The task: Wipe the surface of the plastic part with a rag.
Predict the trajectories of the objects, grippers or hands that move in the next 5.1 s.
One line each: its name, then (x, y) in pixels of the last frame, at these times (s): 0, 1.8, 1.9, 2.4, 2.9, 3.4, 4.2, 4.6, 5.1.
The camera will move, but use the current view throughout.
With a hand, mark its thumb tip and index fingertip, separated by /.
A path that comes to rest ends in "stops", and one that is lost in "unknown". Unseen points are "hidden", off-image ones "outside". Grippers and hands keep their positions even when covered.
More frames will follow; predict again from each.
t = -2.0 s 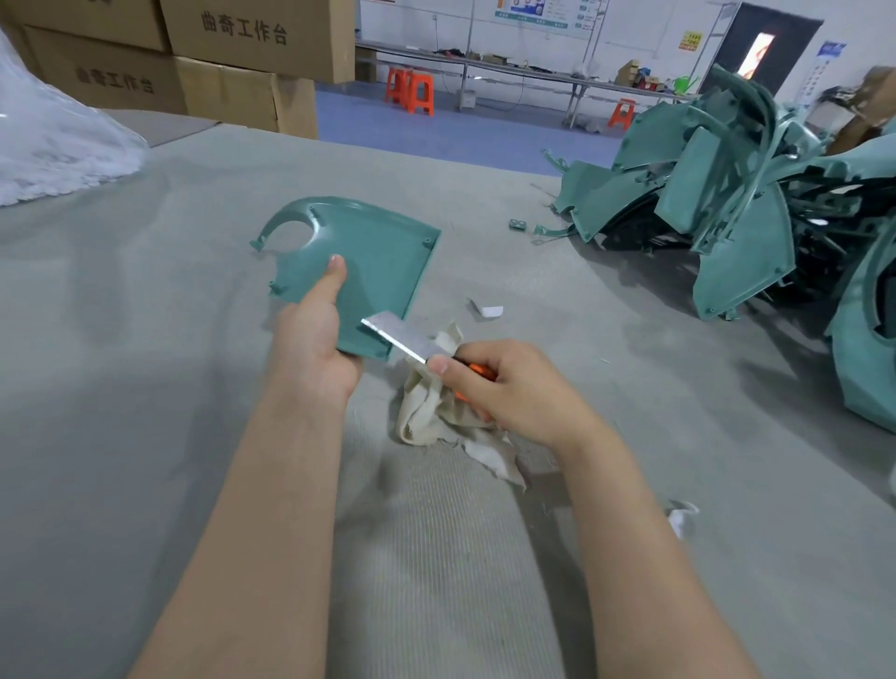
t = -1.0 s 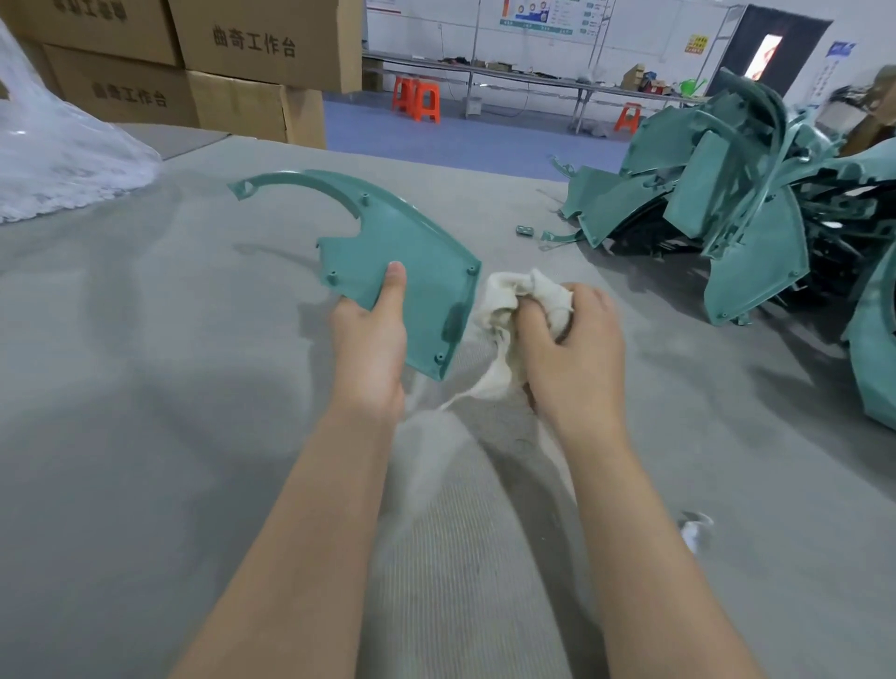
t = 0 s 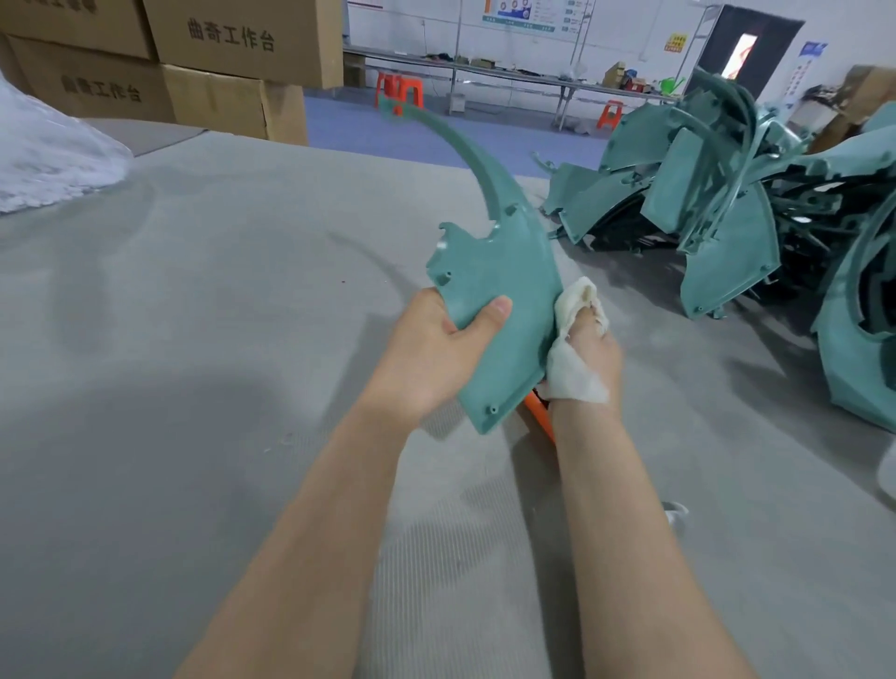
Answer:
green plastic part with long curved arm: (501, 280) (510, 296) (500, 292) (420, 310) (419, 283) (413, 281) (420, 332) (414, 343) (438, 332)
off-white rag: (574, 336) hidden (489, 411) (528, 259) (369, 306) (370, 316) (444, 275) (425, 299) (486, 285)
left hand: (505, 297)/(518, 293) (457, 247)/(474, 277) (427, 247)/(445, 254) (372, 250)/(422, 261) (360, 231)/(407, 242) (340, 239)/(394, 288) (396, 244)/(468, 260) (376, 251)/(453, 260) (380, 250)/(462, 268)

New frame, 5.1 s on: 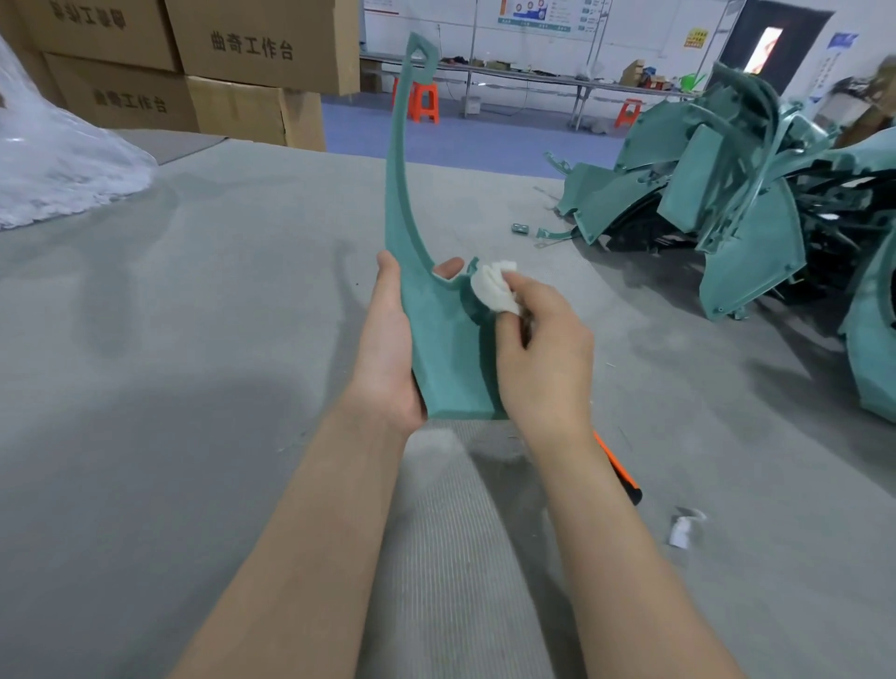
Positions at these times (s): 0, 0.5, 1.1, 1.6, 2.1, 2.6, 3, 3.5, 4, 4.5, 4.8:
green plastic part with long curved arm: (448, 333) (459, 391) (416, 347) (431, 335) (437, 352) (433, 366) (451, 369) (437, 327) (433, 328) stops
off-white rag: (494, 286) (404, 240) (418, 303) (467, 275) (500, 277) (477, 297) (508, 285) (566, 301) (519, 279) stops
left hand: (390, 252)/(473, 269) (438, 265)/(467, 249) (357, 246)/(433, 257) (388, 241)/(454, 271) (404, 252)/(458, 297) (410, 259)/(469, 297) (442, 273)/(483, 310) (392, 244)/(445, 271) (392, 237)/(456, 262) (398, 235)/(459, 268) (394, 236)/(450, 267)
right hand: (506, 310)/(495, 272) (409, 236)/(396, 222) (436, 316)/(408, 278) (471, 297)/(477, 249) (501, 280)/(500, 326) (473, 309)/(461, 295) (512, 291)/(501, 311) (567, 276)/(539, 289) (504, 276)/(487, 309) (497, 293)/(489, 288) (494, 293)/(483, 289)

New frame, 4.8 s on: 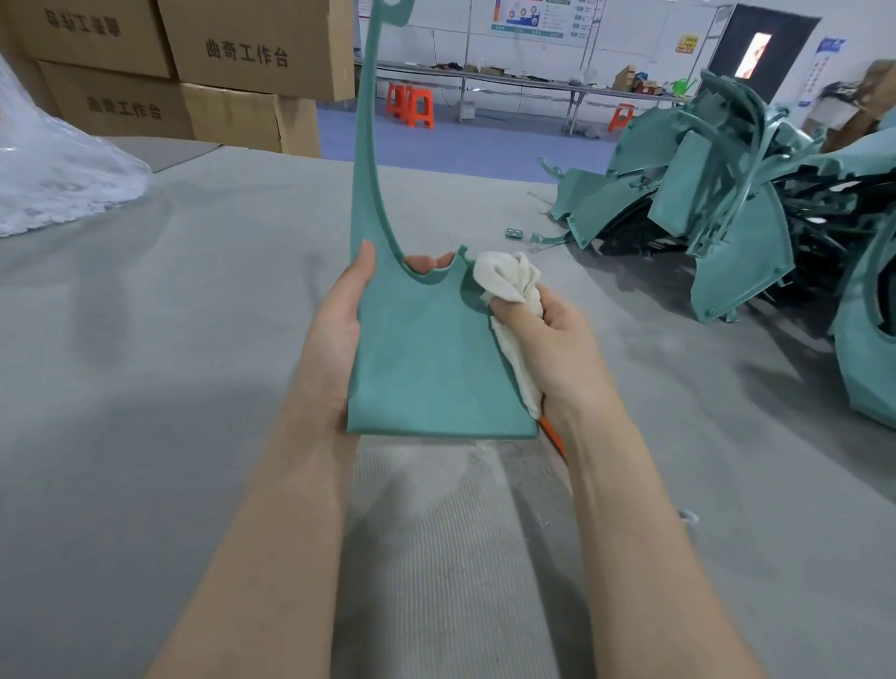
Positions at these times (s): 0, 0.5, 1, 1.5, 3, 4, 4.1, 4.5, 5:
green plastic part with long curved arm: (426, 339) (429, 343) (432, 335) (427, 338) (415, 329) (439, 323) (432, 319) (401, 265) (365, 294)
off-white rag: (507, 286) (506, 286) (542, 299) (507, 291) (496, 297) (550, 300) (553, 285) (380, 301) (430, 290)
left hand: (387, 245)/(442, 274) (390, 247)/(444, 279) (387, 245)/(438, 275) (385, 248)/(441, 277) (365, 250)/(419, 273) (375, 243)/(442, 260) (367, 244)/(433, 259) (347, 241)/(398, 239) (303, 257)/(341, 250)
right hand: (487, 299)/(476, 295) (489, 298)/(479, 299) (523, 297)/(517, 292) (489, 315)/(477, 297) (492, 297)/(501, 254) (547, 280)/(554, 288) (556, 272)/(558, 266) (381, 330)/(373, 273) (426, 304)/(425, 262)

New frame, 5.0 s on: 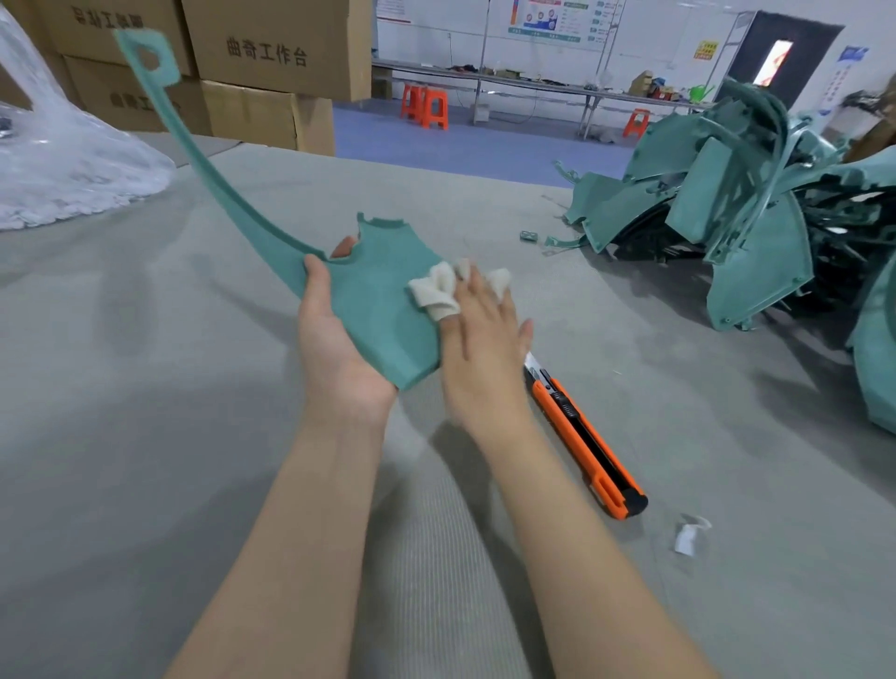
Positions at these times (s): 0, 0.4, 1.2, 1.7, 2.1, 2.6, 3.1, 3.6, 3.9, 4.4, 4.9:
green plastic part with long curved arm: (385, 291) (369, 275) (396, 297) (404, 284) (473, 295) (439, 318) (487, 283) (450, 312) (500, 355) (509, 281) (469, 299)
off-white rag: (448, 290) (348, 323) (535, 341) (439, 370) (542, 323) (486, 279) (541, 264) (519, 286) (575, 289) (603, 313) (630, 344)
left hand: (326, 254)/(364, 247) (309, 263)/(381, 266) (330, 291)/(362, 269) (396, 283)/(414, 290) (458, 301)/(467, 290) (430, 306)/(450, 299) (406, 257)/(431, 271) (395, 266)/(367, 281) (483, 294)/(447, 285) (520, 296)/(523, 295) (456, 287)/(463, 266)
right hand: (444, 303)/(444, 262) (344, 350)/(326, 301) (551, 308)/(528, 302) (450, 309)/(443, 312) (568, 292)/(540, 302) (478, 297)/(475, 286) (542, 291)/(532, 270) (505, 282)/(488, 320) (556, 291)/(532, 307) (546, 312)/(538, 301) (622, 325)/(634, 326)

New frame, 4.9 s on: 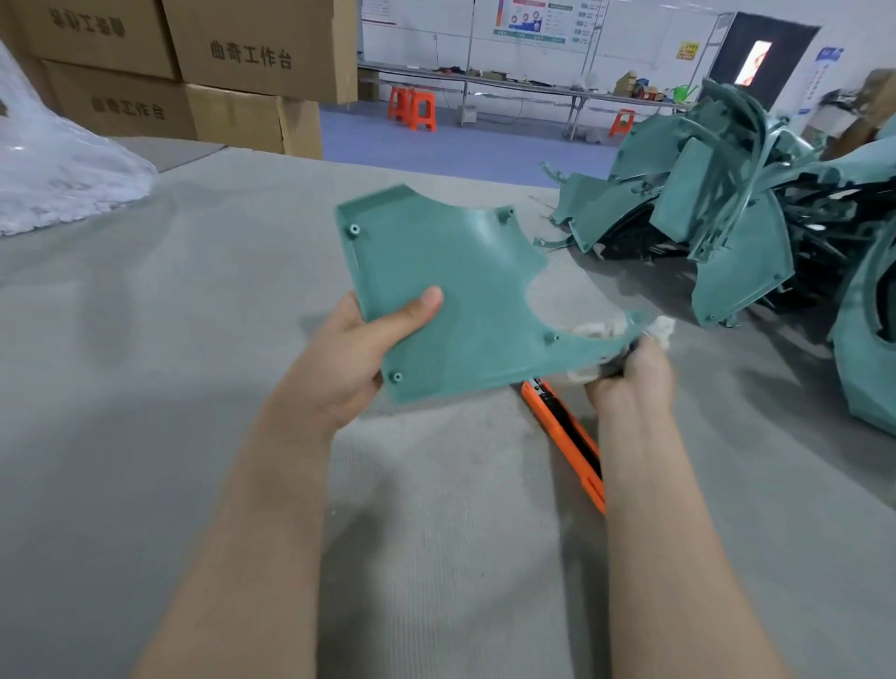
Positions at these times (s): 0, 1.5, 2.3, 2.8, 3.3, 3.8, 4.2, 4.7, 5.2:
green plastic part with long curved arm: (455, 301) (472, 299) (438, 280) (447, 253) (497, 283) (426, 292) (401, 270) (492, 325) (448, 295)
off-white rag: (616, 343) (569, 313) (529, 305) (434, 267) (445, 263) (485, 268) (485, 283) (507, 384) (529, 404)
left hand: (442, 289)/(449, 269) (472, 311)/(479, 288) (444, 284)/(448, 269) (375, 239)/(445, 246) (368, 239)/(448, 238) (371, 251)/(455, 255) (337, 228)/(407, 220) (492, 346)/(507, 282) (417, 278)/(437, 277)
right hand: (609, 324)/(620, 325) (548, 316)/(540, 313) (547, 277)/(534, 320) (392, 294)/(404, 246) (417, 293)/(388, 248) (487, 295)/(473, 255) (501, 318)/(481, 282) (506, 306)/(490, 288) (508, 279)/(510, 302)

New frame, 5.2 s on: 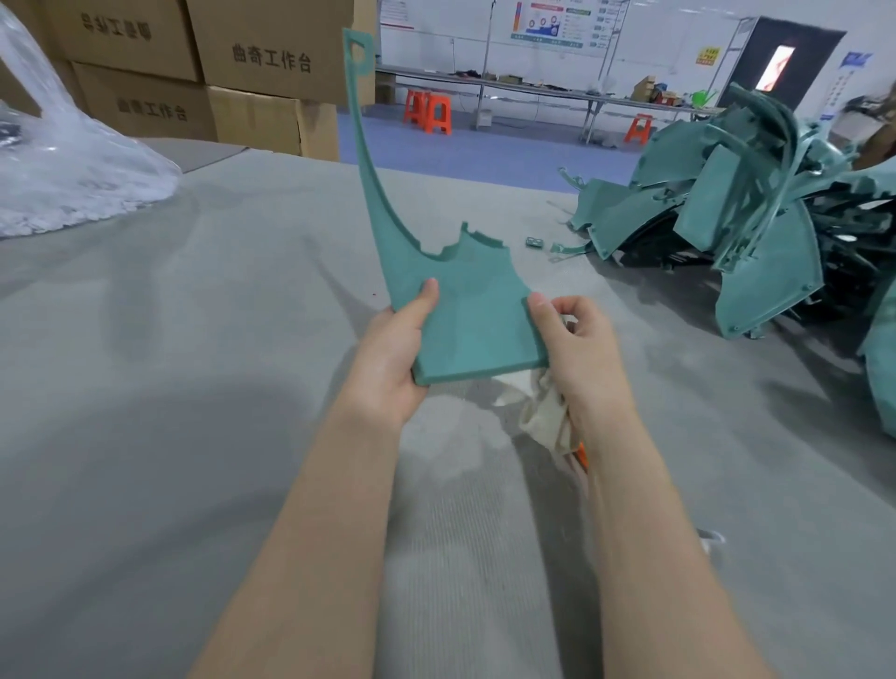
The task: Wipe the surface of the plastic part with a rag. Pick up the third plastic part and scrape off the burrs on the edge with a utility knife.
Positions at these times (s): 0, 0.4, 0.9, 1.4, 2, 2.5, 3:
green plastic part with long curved arm: (469, 301) (401, 245) (480, 257) (24, 237) hidden hidden hidden
off-white rag: (549, 413) (450, 279) (439, 254) (206, 322) outside outside (641, 426)
left hand: (439, 283)/(459, 282) (420, 270)/(454, 272) (409, 245)/(460, 256) outside unknown
right hand: (530, 286)/(531, 309) (464, 281)/(467, 230) (439, 295)/(439, 249) (224, 201)/(189, 252) outside outside (623, 364)/(631, 376)

